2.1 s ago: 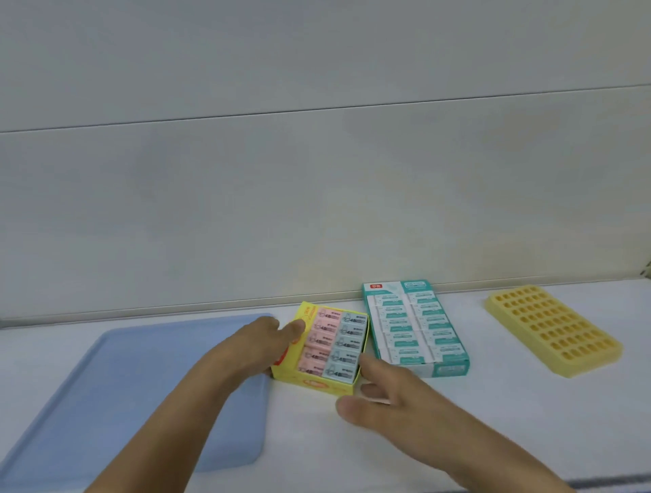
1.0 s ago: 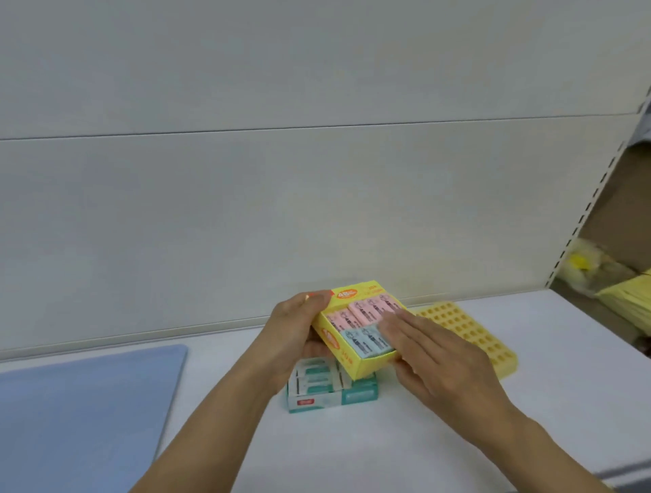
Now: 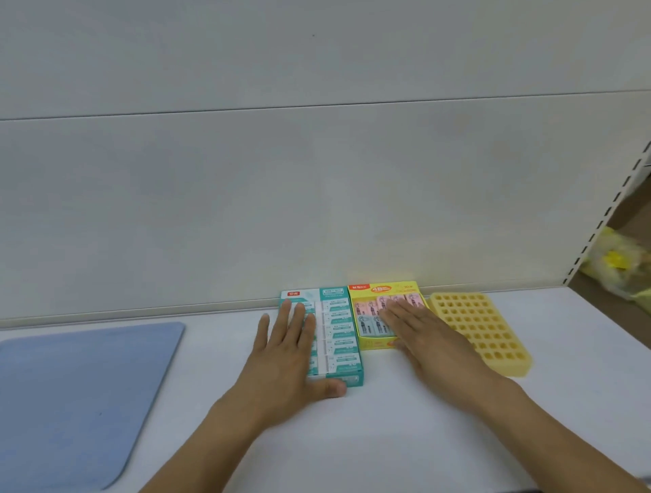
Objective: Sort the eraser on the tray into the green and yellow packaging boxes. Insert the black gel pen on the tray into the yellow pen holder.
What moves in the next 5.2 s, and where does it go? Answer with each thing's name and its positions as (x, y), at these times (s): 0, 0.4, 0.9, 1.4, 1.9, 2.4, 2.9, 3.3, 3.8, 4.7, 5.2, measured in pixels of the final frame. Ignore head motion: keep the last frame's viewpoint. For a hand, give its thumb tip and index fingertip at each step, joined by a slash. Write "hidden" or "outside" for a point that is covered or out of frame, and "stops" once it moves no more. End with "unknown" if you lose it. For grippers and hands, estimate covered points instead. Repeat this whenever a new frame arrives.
yellow pen holder: (480, 331) (470, 329) (363, 289) (253, 326) (242, 326) (245, 318) stops
left hand: (348, 384)/(314, 305) (359, 384)/(341, 310) (267, 353)/(246, 309) (116, 372)/(122, 340) (120, 365)/(118, 335) outside unknown
right hand: (395, 333)/(390, 318) (445, 344)/(501, 301) (364, 337)/(381, 245) (245, 347)/(228, 302) (215, 349)/(218, 303) outside outside unknown

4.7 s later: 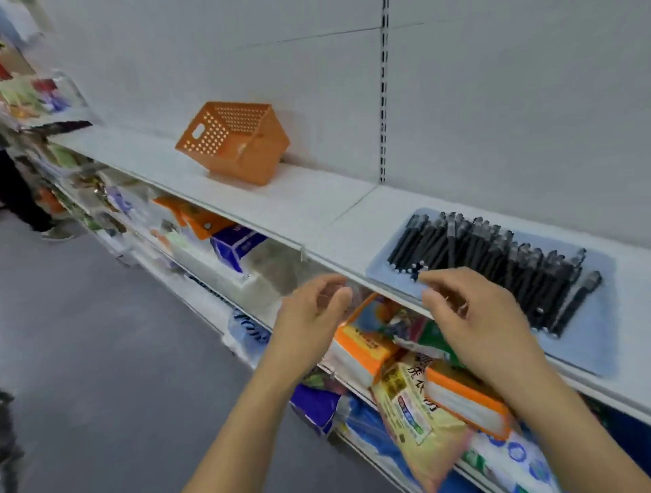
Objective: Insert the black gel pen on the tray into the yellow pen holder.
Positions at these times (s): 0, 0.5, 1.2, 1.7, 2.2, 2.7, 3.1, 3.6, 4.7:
blue tray of black pens: (498, 280) (498, 280) (474, 265) (603, 388) hidden hidden hidden hidden hidden
left hand: (348, 286)/(351, 276) (408, 223)/(389, 232) (422, 206)/(410, 215) (540, 276)/(525, 278) outside unknown
right hand: (425, 291)/(414, 277) (600, 286)/(623, 305) (558, 268)/(589, 310) outside unknown

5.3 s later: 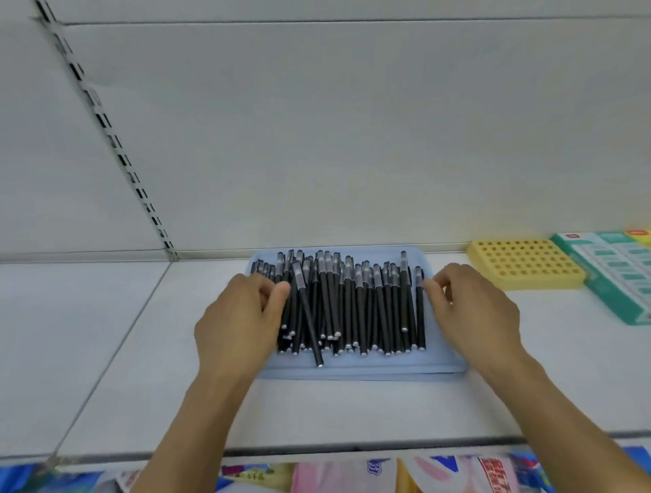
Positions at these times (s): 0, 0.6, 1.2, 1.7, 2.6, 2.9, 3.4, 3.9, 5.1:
blue tray of black pens: (348, 310) (365, 308) stops
black gel pen: hidden (399, 273) (515, 203) (480, 219) (486, 214) stops
black gel pen: hidden (320, 311) (440, 223) (455, 217) (512, 218) (499, 218) (514, 213) stops
black gel pen: hidden hidden hidden hidden hidden hidden hidden (382, 282) (526, 216)
black gel pen: hidden hidden hidden hidden hidden hidden hidden (317, 249) (489, 216)
black gel pen: hidden hidden hidden hidden hidden hidden hidden (324, 246) (479, 211)
left hand: (283, 277)/(276, 296) (329, 287)/(314, 304) (436, 217)/(436, 213) (451, 213)/(449, 209) (519, 300)/(469, 226) (518, 295)/(468, 227) (362, 294)/(321, 284) (319, 258)/(325, 266) (494, 221)/(504, 220)
right hand: (431, 272)/(439, 288) (393, 292)/(418, 293) (503, 217)/(502, 225) (473, 238)/(485, 247) (499, 231)/(495, 235) (487, 236)/(490, 240) (382, 297)/(432, 295) (379, 287)/(403, 286) (538, 196)/(532, 195)

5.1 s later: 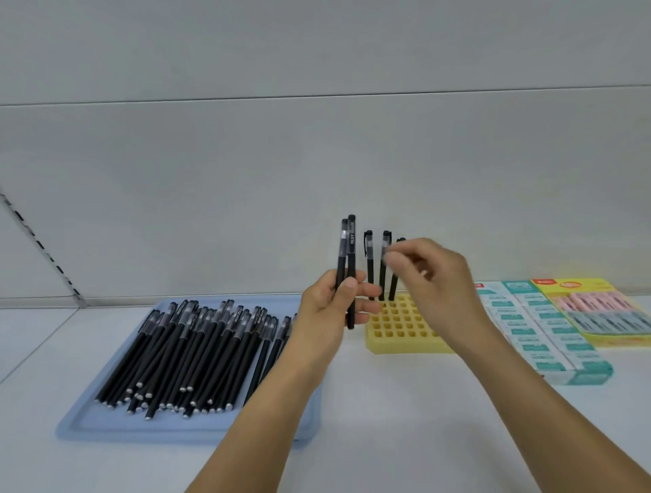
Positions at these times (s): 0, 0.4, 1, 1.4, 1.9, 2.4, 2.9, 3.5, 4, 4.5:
black gel pen: (351, 271) (434, 255) (406, 264) stops
black gel pen: (342, 266) (341, 265) (357, 261) (447, 252) (428, 263) (422, 265) stops
black gel pen: hidden hidden hidden hidden hidden hidden hidden hidden (314, 334) (452, 262)
black gel pen: hidden hidden hidden hidden hidden hidden hidden (229, 299) (249, 306) (334, 287)
black gel pen: hidden hidden hidden hidden hidden hidden hidden (233, 301) (247, 296) (328, 284)
black gel pen: hidden hidden hidden hidden hidden hidden hidden (225, 302) (242, 293) (321, 280)
left hand: (351, 276)/(366, 275) (348, 277)/(364, 276) (363, 276)/(381, 281) (402, 339)/(388, 302) (395, 333)/(390, 309) (350, 335)/(343, 310) (249, 338)/(218, 329) (229, 309)/(239, 317) (247, 297)/(264, 294) (332, 286)/(346, 284)
right hand: (391, 253)/(388, 251) (433, 249)/(430, 254) (422, 245)/(424, 238) (446, 246)/(448, 254) (428, 255)/(433, 265) (413, 272)/(420, 268) (269, 351)/(296, 344) (281, 339)/(301, 345) (306, 320)/(317, 329) (449, 265)/(446, 262)

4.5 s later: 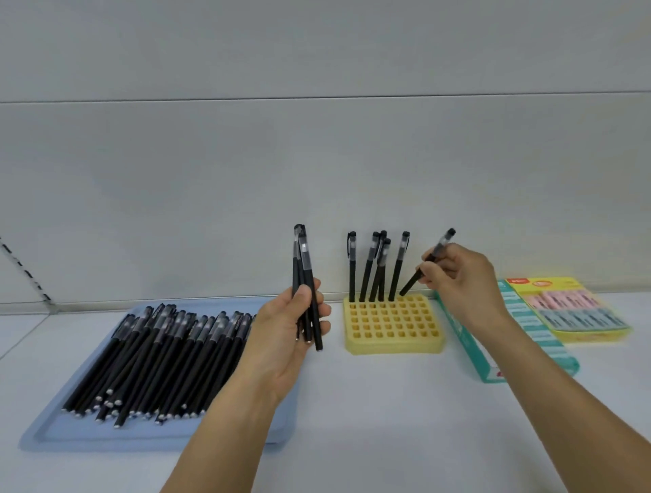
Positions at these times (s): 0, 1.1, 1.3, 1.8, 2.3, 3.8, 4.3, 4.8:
black gel pen: (427, 262) (409, 266) stops
black gel pen: (310, 288) (406, 259) (439, 246) (422, 262) hidden (414, 270) stops
black gel pen: (304, 285) (378, 260) (358, 261) (356, 264) (373, 263) (428, 269) (427, 268) (436, 266)
black gel pen: (297, 282) (361, 257) (341, 261) (340, 263) (356, 260) (344, 266) (353, 275) (353, 277)
left hand: (307, 287)/(322, 284) (366, 277)/(382, 272) (352, 283)/(368, 281) (352, 287)/(366, 283) (367, 283)/(384, 281) (348, 276)/(355, 272) (355, 285)/(353, 289) (278, 328)/(266, 296)
right hand: (424, 265)/(422, 262) (405, 245)/(405, 250) (441, 234)/(438, 239) (420, 250)/(422, 256) (385, 251)/(385, 251) (421, 261)/(422, 267) (421, 265)/(423, 270) (369, 300)/(367, 282)

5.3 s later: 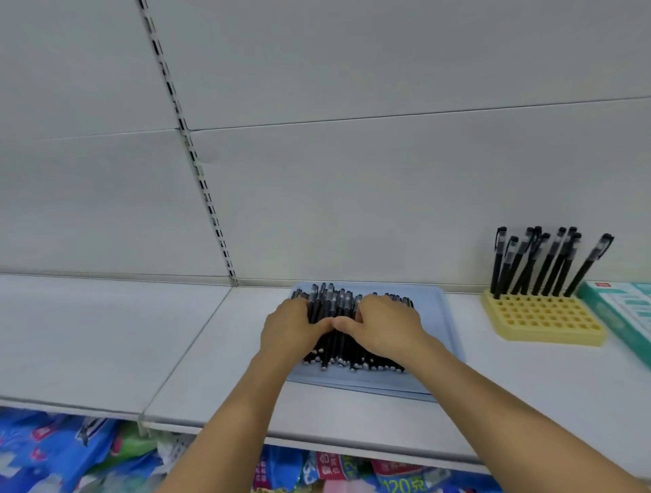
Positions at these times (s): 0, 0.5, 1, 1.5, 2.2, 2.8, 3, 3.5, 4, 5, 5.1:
black gel pen: hidden (340, 313) (484, 274) (531, 257) (526, 262) (522, 267) stops
black gel pen: hidden (310, 305) (356, 282) (443, 275) (476, 277) (552, 249) (545, 259) (535, 266) hidden hidden hidden
black gel pen: hidden (306, 307) (348, 272) (433, 266) (466, 264) (471, 256) (457, 257) (471, 256) (587, 244) (561, 263) (559, 264)
left hand: (335, 318)/(308, 325) (305, 317)/(308, 319) (352, 292)/(365, 284) (438, 285)/(452, 277) (474, 287)/(487, 279) (478, 281)/(494, 279) (468, 281)/(482, 281) (482, 281)/(497, 280) (530, 258)/(545, 222) (454, 294)/(446, 262) (393, 297)/(379, 273)
right hand: (333, 314)/(369, 329) (341, 324)/(351, 332) (472, 291)/(478, 294) (521, 271)/(525, 271) (505, 264)/(507, 270) (557, 238)/(562, 239) (549, 246)/(552, 248) (543, 248)/(548, 245) (598, 223)/(587, 228) (503, 258)/(506, 267) (441, 293)/(459, 311)

